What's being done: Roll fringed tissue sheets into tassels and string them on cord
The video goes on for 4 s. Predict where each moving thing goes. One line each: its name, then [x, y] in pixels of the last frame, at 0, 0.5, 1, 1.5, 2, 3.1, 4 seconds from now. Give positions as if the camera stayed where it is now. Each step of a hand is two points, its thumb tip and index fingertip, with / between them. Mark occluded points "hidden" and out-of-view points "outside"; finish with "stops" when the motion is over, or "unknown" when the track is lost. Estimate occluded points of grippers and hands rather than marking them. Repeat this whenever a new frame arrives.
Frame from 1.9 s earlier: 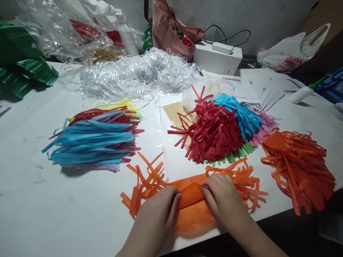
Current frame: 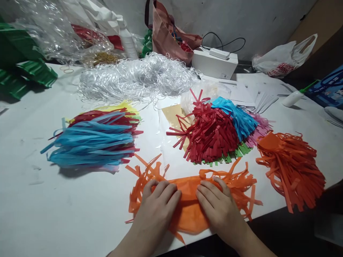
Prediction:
left hand: [171, 195]/[181, 196] [170, 189]/[171, 197] [170, 184]/[168, 194] [183, 199]/[187, 202] [169, 194]/[172, 201] [177, 196]/[179, 203] [177, 193]/[180, 201]
right hand: [206, 199]/[195, 194] [204, 180]/[203, 186] [204, 181]/[197, 181] [199, 201]/[192, 199] [207, 187]/[205, 193] [193, 198]/[189, 205] [204, 190]/[198, 198]

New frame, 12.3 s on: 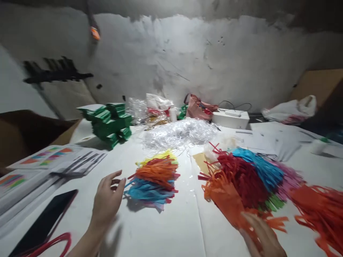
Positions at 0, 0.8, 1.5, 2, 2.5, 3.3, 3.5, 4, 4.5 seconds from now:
orange fringed tissue sheet: hidden [226, 233] [225, 251] [217, 241] [216, 239] [215, 237] [213, 238] [224, 250] [222, 251]
left hand: [129, 179]/[126, 174] [214, 232]/[209, 242] outside [200, 238]/[203, 252] [198, 236]/[199, 255] [193, 236]/[197, 250] [195, 236]/[198, 250] outside [205, 253]/outside

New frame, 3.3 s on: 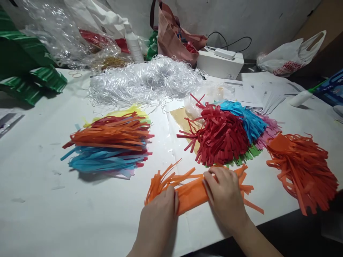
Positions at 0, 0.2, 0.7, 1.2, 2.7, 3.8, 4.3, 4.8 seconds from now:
orange fringed tissue sheet: [191, 195] [189, 196] [200, 203] [197, 204] [199, 211] [200, 216] stops
left hand: [167, 196]/[172, 207] [171, 194]/[173, 205] [194, 223]/[202, 218] [181, 209]/[182, 216] [179, 208]/[181, 217] [185, 222]/[193, 225] [181, 220]/[187, 228] [185, 221]/[195, 225]
right hand: [208, 180]/[204, 180] [204, 206]/[194, 203] [211, 221]/[202, 217] [214, 203]/[212, 209] [219, 205]/[217, 213] [214, 212]/[209, 219] [209, 202]/[213, 211] [209, 216]/[207, 223]

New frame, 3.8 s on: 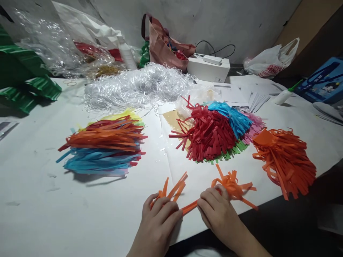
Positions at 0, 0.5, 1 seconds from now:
right hand: [203, 203]/[199, 210] [199, 195]/[202, 202] [198, 206]/[196, 213]

